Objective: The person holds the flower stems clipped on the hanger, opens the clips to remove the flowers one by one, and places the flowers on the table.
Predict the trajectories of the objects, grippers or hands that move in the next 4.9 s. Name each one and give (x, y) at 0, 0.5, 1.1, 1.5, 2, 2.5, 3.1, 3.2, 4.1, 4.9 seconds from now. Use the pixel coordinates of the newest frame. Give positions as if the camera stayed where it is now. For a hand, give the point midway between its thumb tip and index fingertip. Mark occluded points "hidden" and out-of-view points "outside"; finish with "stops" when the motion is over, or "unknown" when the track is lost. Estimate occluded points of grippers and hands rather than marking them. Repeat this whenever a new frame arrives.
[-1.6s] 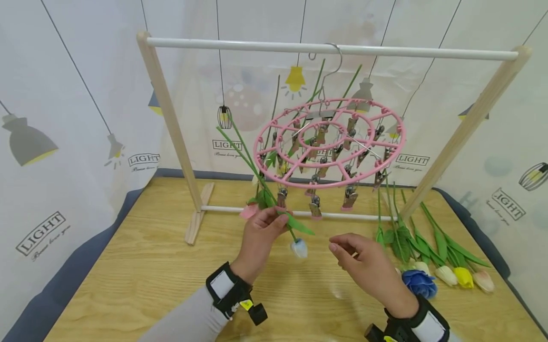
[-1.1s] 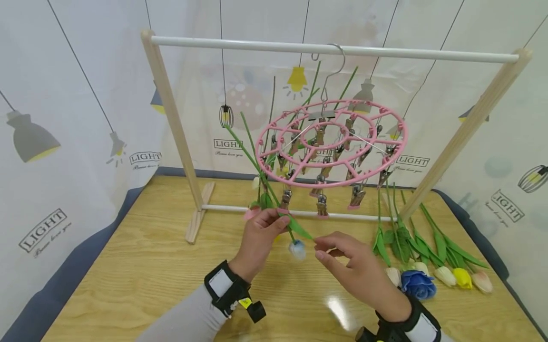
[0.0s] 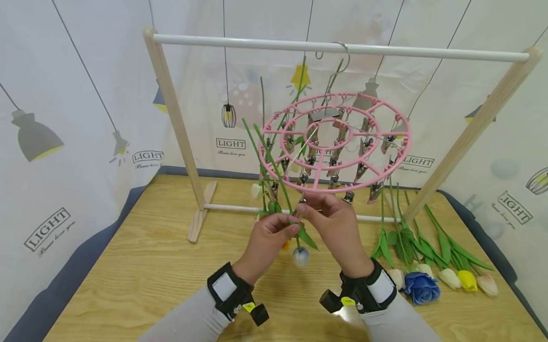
pale blue-white tulip: (284, 192) (286, 192) (287, 192) (287, 191) (273, 191) (267, 189) (205, 169) (195, 165) (172, 194) (168, 216)
left hand: (298, 222) (299, 222) (299, 224) (299, 225) (292, 222) (283, 214) (232, 191) (223, 187) (177, 203) (169, 224)

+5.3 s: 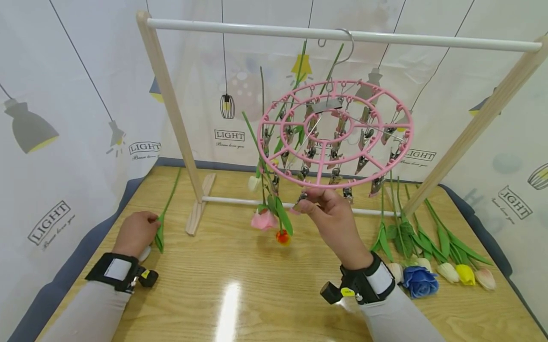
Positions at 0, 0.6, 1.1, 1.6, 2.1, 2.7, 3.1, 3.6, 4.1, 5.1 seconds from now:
red-orange tulip: (270, 181) (270, 181) (270, 181) (277, 184) (271, 189) (272, 193) (271, 194) (273, 193) (278, 195) (279, 194)
left hand: (165, 217) (207, 196) (269, 192) (291, 199) (295, 206) (295, 212) (295, 213) (298, 217) (298, 220) (300, 223)
right hand: (301, 197) (303, 198) (306, 195) (310, 196) (312, 195) (319, 194) (313, 216) (289, 192) (291, 193) (299, 195)

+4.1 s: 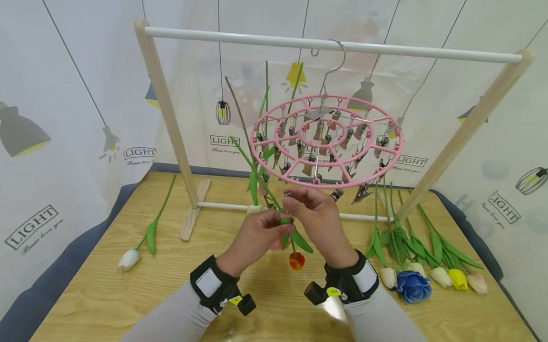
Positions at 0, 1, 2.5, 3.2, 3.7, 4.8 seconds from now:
red-orange tulip: (272, 198) (273, 197) (267, 187) (191, 168) (159, 173) (175, 221)
left hand: (293, 223) (295, 227) (282, 210) (203, 184) (164, 185) (176, 219)
right hand: (286, 196) (293, 199) stops

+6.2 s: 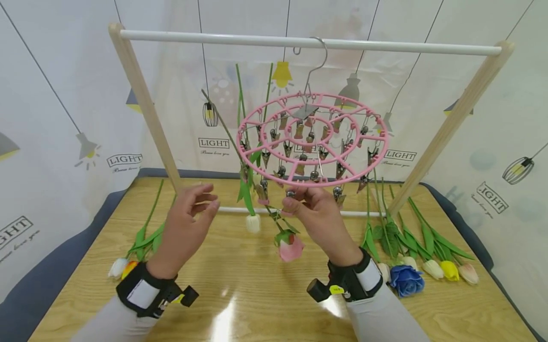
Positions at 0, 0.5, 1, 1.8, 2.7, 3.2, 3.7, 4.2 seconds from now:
pink rose: (250, 176) (250, 176) (250, 177) (251, 180) (257, 179) (261, 179) stops
left hand: (220, 195) (264, 204) (275, 205) (277, 211) (283, 218) (286, 222) stops
right hand: (286, 197) (285, 198) (284, 197) (289, 197) (273, 200) (273, 199) (278, 201) (280, 201)

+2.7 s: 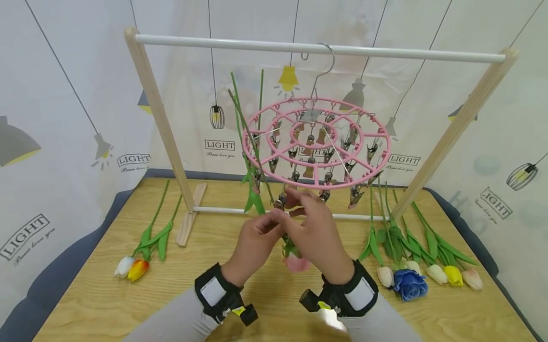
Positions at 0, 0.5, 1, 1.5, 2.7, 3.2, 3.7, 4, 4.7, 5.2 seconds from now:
pink rose: (265, 180) (269, 180) (269, 179) (271, 178) (255, 176) (240, 171) (174, 168) (155, 177) (172, 214) (180, 228)
left hand: (289, 218) (292, 223) (293, 223) (292, 224) (281, 219) (262, 207) (207, 197) (182, 197) (180, 220) (187, 233)
right hand: (279, 200) (280, 199) (284, 202) (287, 201) (295, 194) stops

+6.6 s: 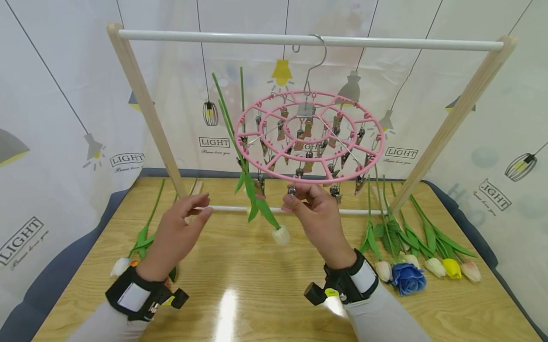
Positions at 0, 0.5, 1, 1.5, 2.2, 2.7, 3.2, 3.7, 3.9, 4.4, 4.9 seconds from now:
cream white tulip: (246, 170) (246, 170) (248, 173) (247, 173) (246, 180) (248, 181) (262, 185) (270, 184) stops
left hand: (215, 201) (255, 193) (271, 205) (271, 204) (272, 207) (277, 212) (285, 220) (288, 222) (289, 223) (290, 225) (288, 227)
right hand: (288, 193) (288, 193) (288, 193) (290, 194) (299, 197) (278, 203) (279, 194) (286, 199) (288, 201) stops

